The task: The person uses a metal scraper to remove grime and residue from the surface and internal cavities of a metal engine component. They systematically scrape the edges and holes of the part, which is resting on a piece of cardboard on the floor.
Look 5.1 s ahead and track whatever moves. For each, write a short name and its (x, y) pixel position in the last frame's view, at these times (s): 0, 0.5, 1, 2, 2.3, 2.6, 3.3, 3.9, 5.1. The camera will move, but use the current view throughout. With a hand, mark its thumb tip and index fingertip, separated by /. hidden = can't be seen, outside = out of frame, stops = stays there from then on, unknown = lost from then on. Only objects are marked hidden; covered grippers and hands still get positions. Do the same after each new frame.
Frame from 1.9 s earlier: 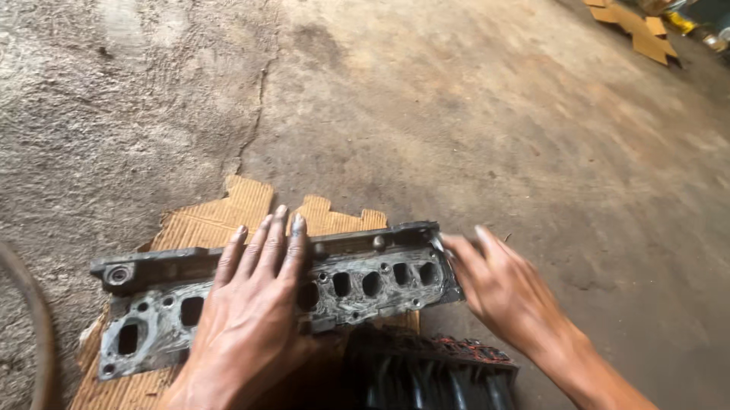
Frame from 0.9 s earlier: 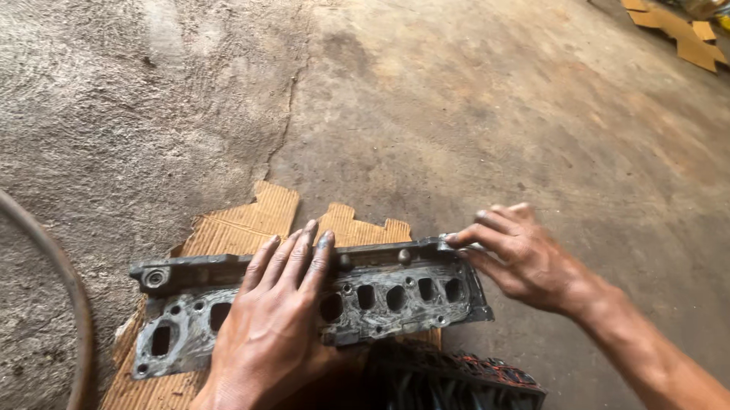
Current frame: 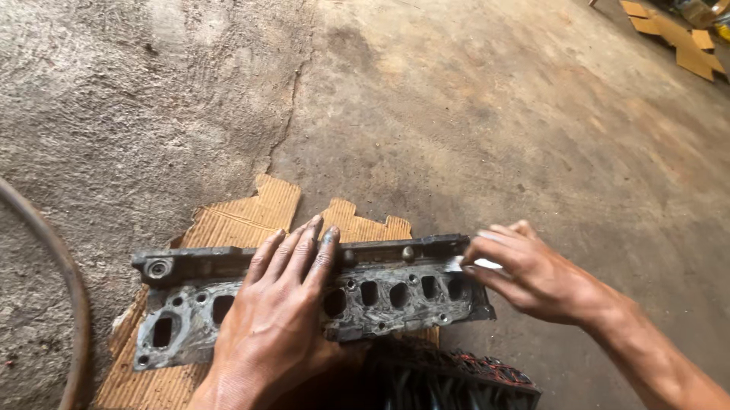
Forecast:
small metal scraper: (472, 264) (453, 254) (453, 258) hidden hidden (405, 269) (361, 273) (304, 283) (293, 286)
left hand: (348, 340)/(322, 226) (347, 333)/(323, 226) (350, 333)/(326, 223) (339, 332)/(324, 228) (334, 332)/(325, 224) (350, 349)/(273, 238) (310, 367)/(249, 224) (291, 353)/(226, 236) (281, 363)/(187, 240)
right hand: (464, 277)/(462, 277) (449, 263)/(453, 262) (463, 255)/(468, 261) (431, 259)/(436, 271) (429, 260)/(437, 276) (395, 265)/(403, 274) (371, 270)/(379, 279) (311, 280)/(323, 291) (303, 287)/(311, 288)

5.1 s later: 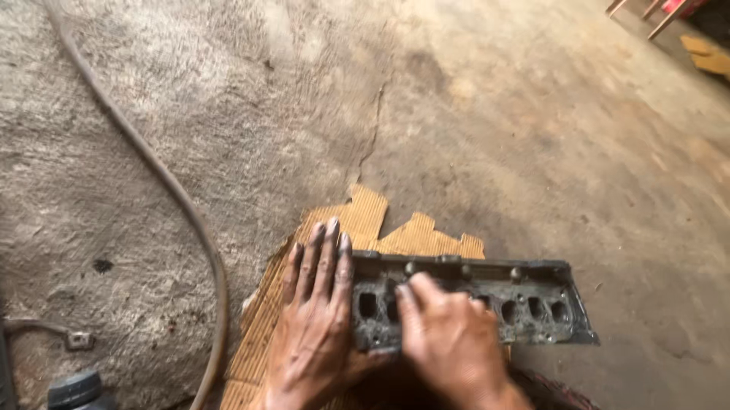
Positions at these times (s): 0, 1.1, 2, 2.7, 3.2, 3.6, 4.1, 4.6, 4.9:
small metal scraper: (403, 289) (549, 287) (576, 307) (583, 311) (591, 338) (588, 330) (586, 334) (639, 346) (602, 339)
grey metal engine cylinder head: (439, 302) (397, 317) (430, 303) (426, 302) stops
left hand: (405, 357)/(335, 239) (413, 318)/(426, 261) (439, 321)/(451, 242) (462, 341)/(452, 239) (460, 343)/(454, 242) (458, 350)/(454, 247) (456, 345)/(456, 248) (462, 350)/(452, 246) (452, 340)/(448, 248)
right hand: (415, 291)/(417, 293) (568, 295)/(549, 274) (585, 324)/(574, 308) (585, 328)/(590, 319) (598, 346)/(613, 329) (580, 343)/(598, 329) (581, 341)/(593, 327) (640, 354)/(631, 339) (614, 363)/(609, 337)

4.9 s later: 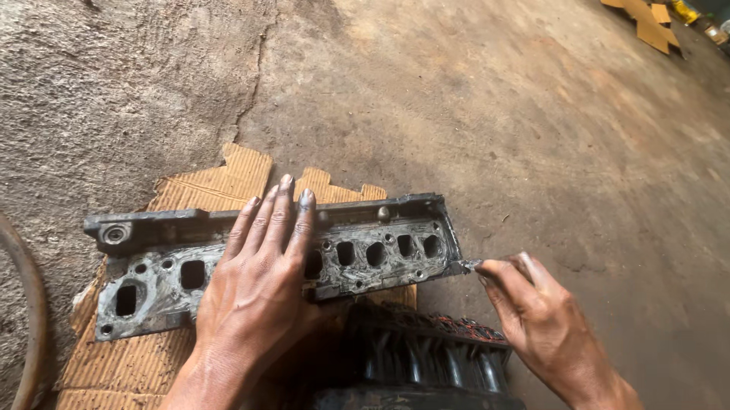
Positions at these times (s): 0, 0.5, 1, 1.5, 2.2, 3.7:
small metal scraper: (477, 266) (478, 284) (473, 273) (470, 272) (470, 299) (467, 297)
right hand: (487, 288)/(484, 263) (480, 306)/(477, 276) (464, 275)/(478, 260) (467, 276)/(475, 279) (463, 301)/(468, 280) (471, 285)/(469, 303)

